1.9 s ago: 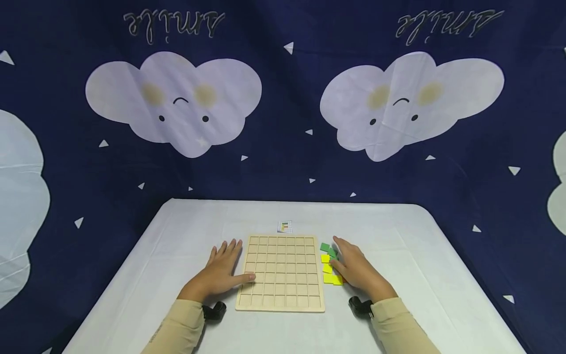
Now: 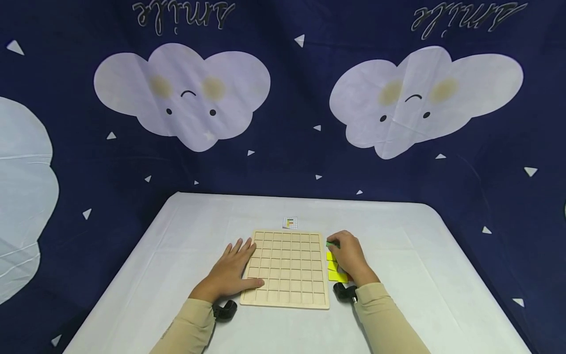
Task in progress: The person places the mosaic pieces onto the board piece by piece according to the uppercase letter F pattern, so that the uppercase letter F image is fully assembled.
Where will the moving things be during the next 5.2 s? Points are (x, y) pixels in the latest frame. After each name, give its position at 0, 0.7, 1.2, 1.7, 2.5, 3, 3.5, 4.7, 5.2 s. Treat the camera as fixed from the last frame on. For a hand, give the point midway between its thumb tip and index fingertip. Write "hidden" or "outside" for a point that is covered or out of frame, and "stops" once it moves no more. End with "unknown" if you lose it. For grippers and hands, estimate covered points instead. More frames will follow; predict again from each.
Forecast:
green square tile: (329, 244) (327, 240) (319, 239) (307, 238) (286, 242) (276, 243) stops
right hand: (329, 244) (328, 240) (320, 238) (307, 238) (286, 243) (276, 244) (275, 245) (288, 238) (312, 235)

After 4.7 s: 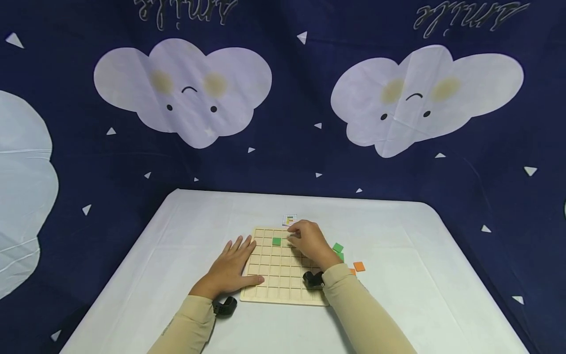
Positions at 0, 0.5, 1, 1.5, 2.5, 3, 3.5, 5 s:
green square tile: (338, 247) (338, 247) (338, 247) (338, 247) (339, 248) (339, 248) (339, 247) (309, 244)
right hand: (289, 236) (312, 233) (333, 234) (340, 238) (336, 247) (337, 248) (337, 248) (310, 243)

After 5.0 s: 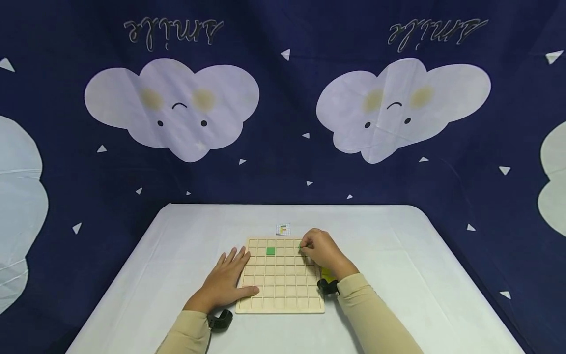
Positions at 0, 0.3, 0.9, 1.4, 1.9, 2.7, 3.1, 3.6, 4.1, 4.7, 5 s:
green square tile: (302, 250) (297, 254) (295, 253) (283, 254) stops
right hand: (303, 250) (299, 251) (295, 256) (282, 256) (278, 255) (284, 252) (298, 247) (324, 249) (336, 265) stops

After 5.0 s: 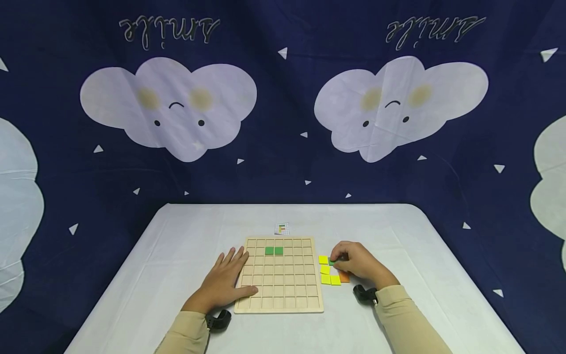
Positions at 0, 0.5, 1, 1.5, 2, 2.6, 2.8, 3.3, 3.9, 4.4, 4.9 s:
green square tile: (332, 262) (330, 256) (320, 250) (301, 246) (290, 251) stops
right hand: (334, 264) (333, 257) (321, 248) (302, 245) (291, 251) (288, 253) (288, 253) (289, 253) (291, 253) (305, 247) (324, 255)

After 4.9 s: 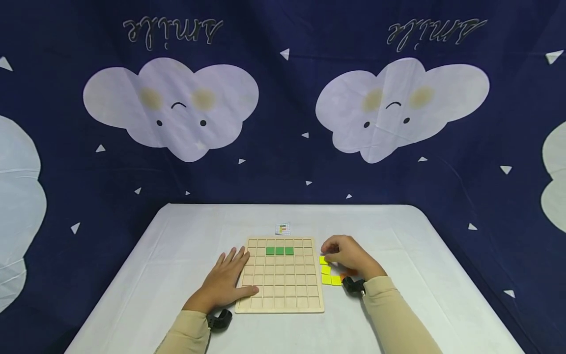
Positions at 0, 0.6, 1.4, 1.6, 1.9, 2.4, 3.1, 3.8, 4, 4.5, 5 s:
yellow square tile: (324, 261) (325, 261) (323, 259) (323, 258) (322, 257) (313, 253) (296, 253) (281, 257) (278, 258) (272, 260) (269, 261)
right hand: (325, 256) (329, 263) (326, 262) (327, 261) (325, 259) (317, 256) (299, 256) (283, 259) (281, 260) (274, 263) (272, 263)

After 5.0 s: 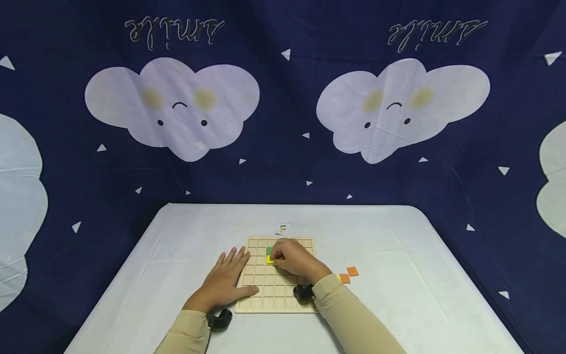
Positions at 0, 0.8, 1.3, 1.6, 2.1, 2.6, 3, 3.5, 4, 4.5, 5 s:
yellow square tile: (325, 271) (325, 271) (325, 271) (325, 271) (324, 272) (324, 272) (324, 271) (319, 265) (298, 262) (277, 268) (268, 271)
right hand: (272, 262) (276, 260) (305, 252) (320, 259) (325, 273) (324, 274) (325, 273) (320, 265) (300, 264) (278, 270) (270, 273)

